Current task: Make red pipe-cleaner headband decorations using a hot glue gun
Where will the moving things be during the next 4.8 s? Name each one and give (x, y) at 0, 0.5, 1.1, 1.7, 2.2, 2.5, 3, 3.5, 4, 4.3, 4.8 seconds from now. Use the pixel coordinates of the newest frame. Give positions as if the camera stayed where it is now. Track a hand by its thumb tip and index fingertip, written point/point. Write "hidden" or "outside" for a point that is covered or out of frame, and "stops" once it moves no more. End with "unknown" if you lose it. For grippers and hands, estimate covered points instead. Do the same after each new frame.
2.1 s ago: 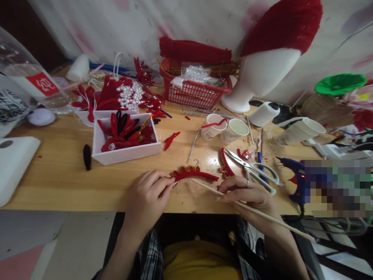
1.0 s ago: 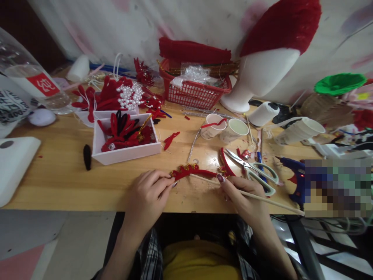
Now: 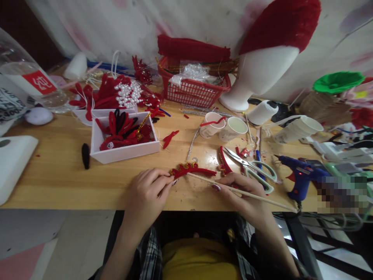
red pipe-cleaner arc with gold loops: (192, 170) (192, 171) (192, 170) (194, 171) (185, 173) stops
long wooden stick: (239, 191) (240, 190) (259, 183) (200, 148) (200, 148) (195, 146) (214, 143) (209, 145) stops
left hand: (170, 179)/(172, 182) (170, 180)/(173, 182) (169, 180)/(173, 181) (170, 179)/(173, 182) (160, 181)/(163, 184) stops
right hand: (216, 185)/(216, 188) (219, 190)/(214, 189) (245, 177)/(233, 169) (218, 148)/(198, 138) (218, 169)/(209, 166) (199, 162)/(203, 170) (226, 160)/(229, 171) (232, 152)/(230, 154) (209, 180)/(208, 180) (209, 181)/(208, 185) (209, 182)/(208, 188)

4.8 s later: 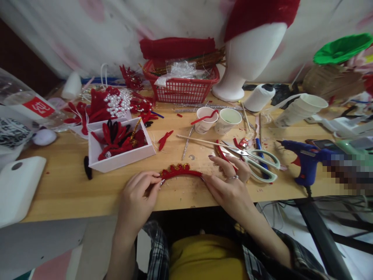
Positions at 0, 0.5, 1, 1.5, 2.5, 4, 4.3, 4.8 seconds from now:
left hand: (157, 180)/(160, 185) (159, 181)/(166, 178) (161, 180)/(163, 178) (166, 176)/(170, 171) (165, 177)/(170, 173) (164, 177)/(166, 174) (164, 176)/(166, 174) (160, 176)/(165, 171)
right hand: (206, 177)/(207, 183) (207, 177)/(204, 178) (201, 176)/(192, 173) (201, 174)/(191, 171) (189, 183)/(176, 174) (193, 181)/(186, 170) (190, 183)/(184, 170) (185, 179)/(182, 169)

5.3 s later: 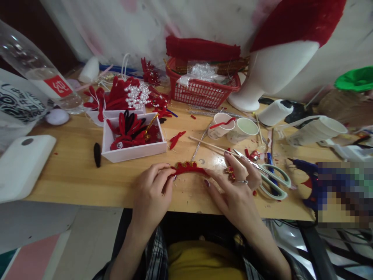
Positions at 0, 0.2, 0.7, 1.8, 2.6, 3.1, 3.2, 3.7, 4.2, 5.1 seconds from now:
left hand: (170, 175)/(175, 172) (170, 175)/(175, 173) (169, 175)/(175, 171) (170, 175)/(175, 173) (169, 175)/(175, 173) (169, 175)/(175, 174) (169, 175)/(176, 173) (170, 175)/(175, 174) (170, 175)/(175, 173) (164, 174)/(162, 165)
right hand: (209, 180)/(205, 172) (206, 181)/(203, 174) (208, 176)/(203, 172) (212, 175)/(209, 174) (216, 174)/(215, 177) (221, 174)/(219, 177) (225, 173)/(220, 174) (210, 178)/(200, 169) (216, 176)/(206, 170) (239, 174)/(235, 178)

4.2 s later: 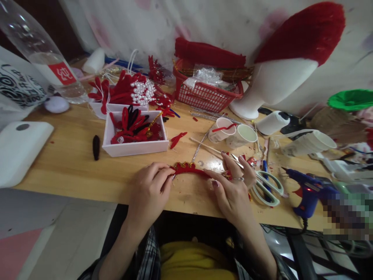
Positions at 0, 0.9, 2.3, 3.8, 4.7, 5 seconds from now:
red pipe-cleaner arc with gold loops: (189, 170) (186, 168) (241, 165) (257, 179) (229, 162) (228, 163)
left hand: (170, 174)/(175, 173) (164, 173)/(163, 163) (212, 180)/(219, 182) (222, 187)/(222, 184) (204, 178)/(196, 175) (203, 178)/(193, 175)
right hand: (215, 179)/(205, 172) (237, 179)/(233, 182) (273, 173)/(251, 177) (316, 193)/(293, 193) (368, 200)/(318, 205) (338, 194)/(303, 191)

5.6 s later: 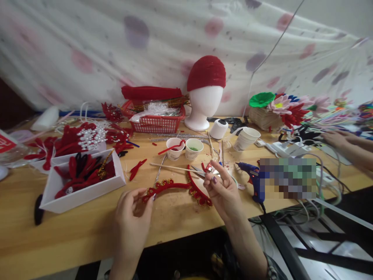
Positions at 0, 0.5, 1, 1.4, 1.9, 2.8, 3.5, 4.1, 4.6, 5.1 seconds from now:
red pipe-cleaner arc with gold loops: (165, 186) (159, 180) (159, 187) (158, 187) (157, 186) (160, 185) (172, 179) (177, 180) (183, 180) (191, 173)
left hand: (150, 195)/(145, 191) (143, 198)/(132, 195) (140, 204)/(127, 214) (141, 204)/(127, 212) (139, 204)/(126, 208) (141, 200)/(127, 200) (149, 198)/(146, 188) (132, 196)/(137, 198) unknown
right hand: (211, 178)/(211, 163) (217, 163)/(216, 163) (195, 171)/(193, 197) (190, 177)/(192, 201) (189, 180)/(189, 199) (190, 184)/(190, 200) (199, 177)/(194, 191) (199, 177)/(197, 192) (206, 179)/(202, 194) (210, 172)/(207, 188)

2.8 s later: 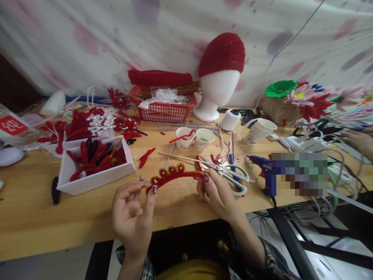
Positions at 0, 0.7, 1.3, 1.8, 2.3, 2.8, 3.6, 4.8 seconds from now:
red pipe-cleaner arc with gold loops: (173, 175) (185, 170) (189, 171) (195, 171) (205, 164) (200, 99) (191, 99) (191, 97)
left hand: (154, 189)/(140, 188) (162, 187)/(158, 177) (145, 184)/(150, 186) unknown
right hand: (204, 175)/(202, 191) (213, 169)/(206, 183) (213, 168)/(210, 184) (220, 171)/(215, 185) (227, 164)/(221, 180) (236, 72)/(228, 101) (218, 83)/(212, 98) (227, 70)/(222, 89)

